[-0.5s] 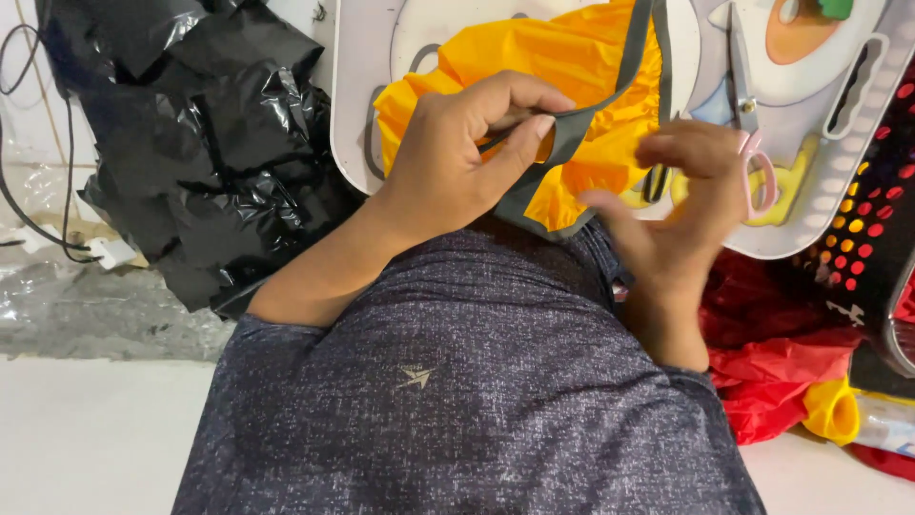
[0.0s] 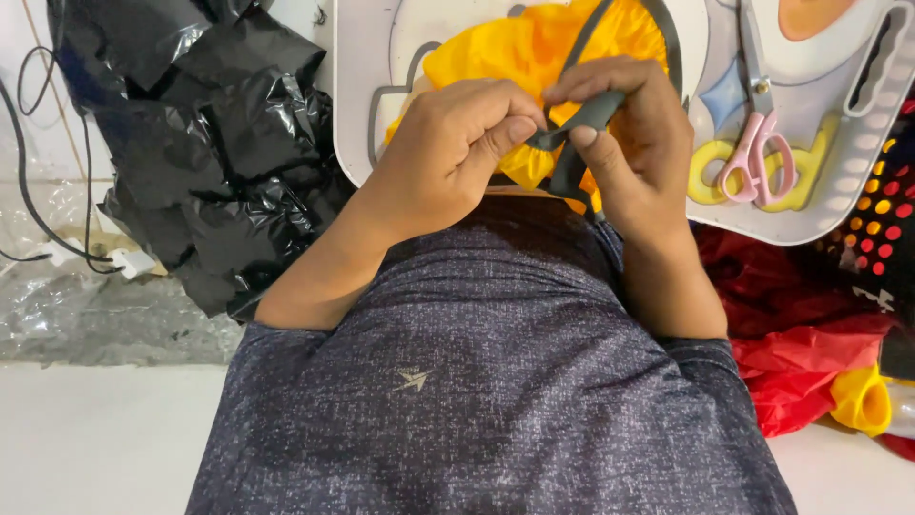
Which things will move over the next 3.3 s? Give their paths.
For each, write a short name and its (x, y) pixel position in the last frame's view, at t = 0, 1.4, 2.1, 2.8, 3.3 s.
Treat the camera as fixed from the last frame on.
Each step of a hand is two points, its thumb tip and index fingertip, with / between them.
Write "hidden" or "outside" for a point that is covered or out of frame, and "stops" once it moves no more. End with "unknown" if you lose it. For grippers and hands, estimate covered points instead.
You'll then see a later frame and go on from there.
yellow fabric cover with gray elastic trim: (536, 83) (545, 113) (553, 105) (537, 77) (538, 92)
left hand: (532, 122)/(530, 142) (500, 110)/(461, 156) (517, 116)/(506, 121) (451, 98)/(478, 126) (397, 84)/(397, 128)
right hand: (581, 123)/(577, 97) (568, 136)/(569, 107) (557, 114)/(561, 110) (559, 102)/(557, 88) (590, 87)/(579, 82)

